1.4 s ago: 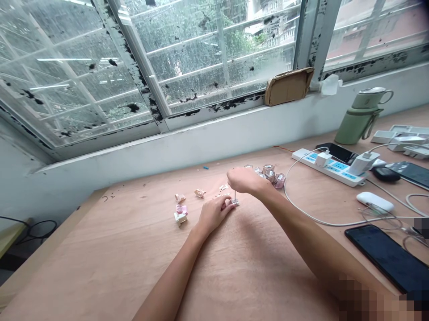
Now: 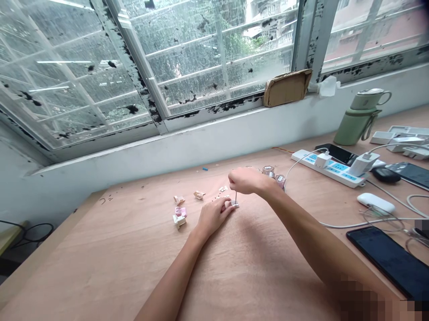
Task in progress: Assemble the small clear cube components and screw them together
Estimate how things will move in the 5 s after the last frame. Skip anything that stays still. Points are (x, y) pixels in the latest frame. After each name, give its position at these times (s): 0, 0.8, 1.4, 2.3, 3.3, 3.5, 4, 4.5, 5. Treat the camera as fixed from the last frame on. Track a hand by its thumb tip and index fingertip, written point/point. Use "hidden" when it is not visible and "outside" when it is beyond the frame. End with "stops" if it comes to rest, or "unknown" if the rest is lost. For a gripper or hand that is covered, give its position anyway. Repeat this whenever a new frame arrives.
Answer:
right hand: (236, 185)/(237, 189) (236, 184)/(237, 189) (234, 191)/(235, 190) (235, 184)/(232, 184) (227, 182)/(234, 188) (233, 185)/(234, 188) (230, 188)/(233, 189) (231, 188)/(234, 191) (234, 188)/(235, 188)

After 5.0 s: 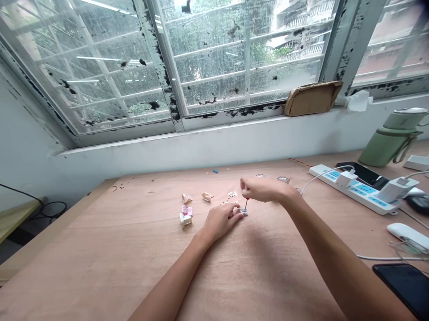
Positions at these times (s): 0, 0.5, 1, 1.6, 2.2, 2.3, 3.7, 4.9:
right hand: (247, 194)/(247, 194) (237, 194)/(243, 197) (247, 193)/(250, 198) (247, 198)/(251, 204) (245, 198)/(245, 198) (242, 196)/(246, 199) (240, 195)/(248, 202) (242, 191)/(246, 199)

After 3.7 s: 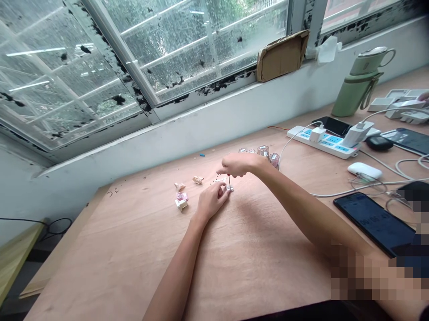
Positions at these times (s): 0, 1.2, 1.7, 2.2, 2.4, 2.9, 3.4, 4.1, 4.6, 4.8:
right hand: (221, 174)/(231, 177) (223, 170)/(229, 175) (224, 173)/(228, 177) (222, 171)/(228, 176) (228, 174)/(229, 176) (227, 178)/(231, 181) (227, 177)/(229, 180) (221, 172)/(227, 173) (220, 171)/(223, 172) (215, 172)/(223, 176)

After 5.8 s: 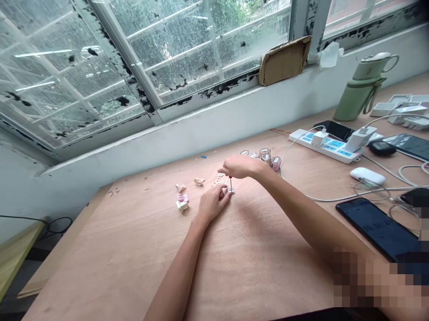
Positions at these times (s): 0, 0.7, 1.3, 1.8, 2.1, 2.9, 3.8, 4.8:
small red-handled screwdriver: (231, 178) (229, 183) (230, 183) (232, 183) (232, 186) hidden (228, 183) (247, 180)
left hand: (229, 193)/(228, 188) (230, 193)/(228, 188) (229, 193)/(228, 188) (231, 191)/(229, 187) (230, 191)/(225, 193) (230, 192)/(223, 196) (231, 191)/(229, 189) (229, 193)/(229, 192)
right hand: (222, 172)/(230, 177) (225, 175)/(228, 177) (226, 173)/(229, 177) (228, 174)/(232, 178) (232, 179)/(232, 182) (230, 182)/(233, 186) (219, 177)/(226, 180) (242, 169)/(244, 167)

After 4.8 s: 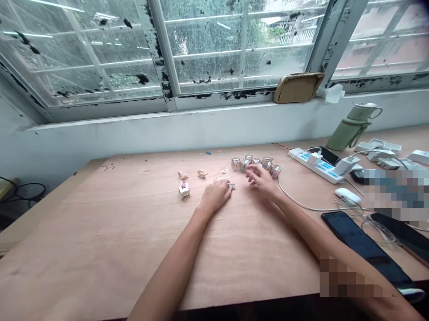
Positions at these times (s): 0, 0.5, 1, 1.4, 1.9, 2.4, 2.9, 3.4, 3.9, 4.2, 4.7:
small red-handled screwdriver: (251, 179) (244, 188) (238, 197) (245, 188) (243, 189) (242, 193) (240, 193) (241, 191) stops
peach plastic insert: (202, 174) (202, 174) (206, 176) (222, 180) (224, 186) (224, 186) (225, 188) (227, 187) (229, 183) stops
left hand: (230, 189)/(229, 189) (221, 179)/(218, 173) (212, 176)/(210, 167) (229, 180)/(224, 177) (229, 176)/(230, 182) (234, 180)/(233, 185) (235, 180)/(237, 185) (233, 176)/(234, 184) (238, 181)/(238, 182) stops
right hand: (249, 168)/(249, 168) (243, 178)/(250, 188) (233, 190)/(227, 182) (236, 185)/(232, 176) (233, 189)/(229, 183) (232, 192)/(228, 185) (230, 193)/(228, 189) (232, 190)/(231, 187) stops

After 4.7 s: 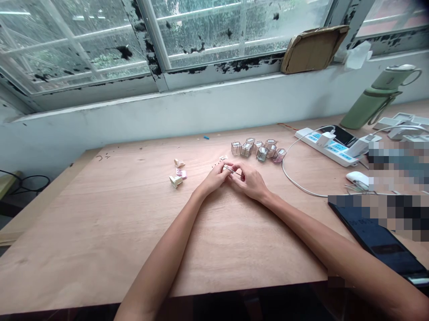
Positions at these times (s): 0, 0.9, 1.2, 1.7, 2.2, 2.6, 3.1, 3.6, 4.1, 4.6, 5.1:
small red-handled screwdriver: (239, 176) (246, 168) (248, 177) (248, 177) (259, 150) (248, 131) hidden hidden hidden hidden hidden
small white part with metal plate: (229, 170) (232, 167) (233, 168) (231, 168) (231, 168) (228, 168) (228, 168) (219, 164) (222, 165) hidden hidden
peach plastic insert: (227, 170) (230, 166) (230, 166) (228, 166) (228, 167) (226, 167) (225, 166) (217, 163) (221, 162) hidden hidden
clear cube shell: (250, 142) (250, 142) (250, 142) (250, 142) (250, 142) (247, 144) (242, 147) (237, 150) (233, 157) (231, 162) (231, 164)
left hand: (235, 168)/(236, 169) (232, 164)/(232, 162) (232, 165)/(231, 162) (231, 164)/(231, 163) (230, 164)/(230, 163) (229, 164)/(230, 164) (229, 164)/(229, 166) (216, 155)/(219, 159) (219, 156)/(220, 154) (226, 161)/(226, 155) (230, 166)/(229, 156)
right hand: (232, 176)/(231, 172) (234, 169)/(235, 164) (252, 159)/(238, 170) (247, 158)/(239, 151) (258, 137)/(251, 132) (242, 139)/(252, 138) (238, 143)/(250, 138) (234, 155)/(240, 143) (234, 165)/(234, 152) (231, 170)/(230, 157) (231, 171)/(234, 156)

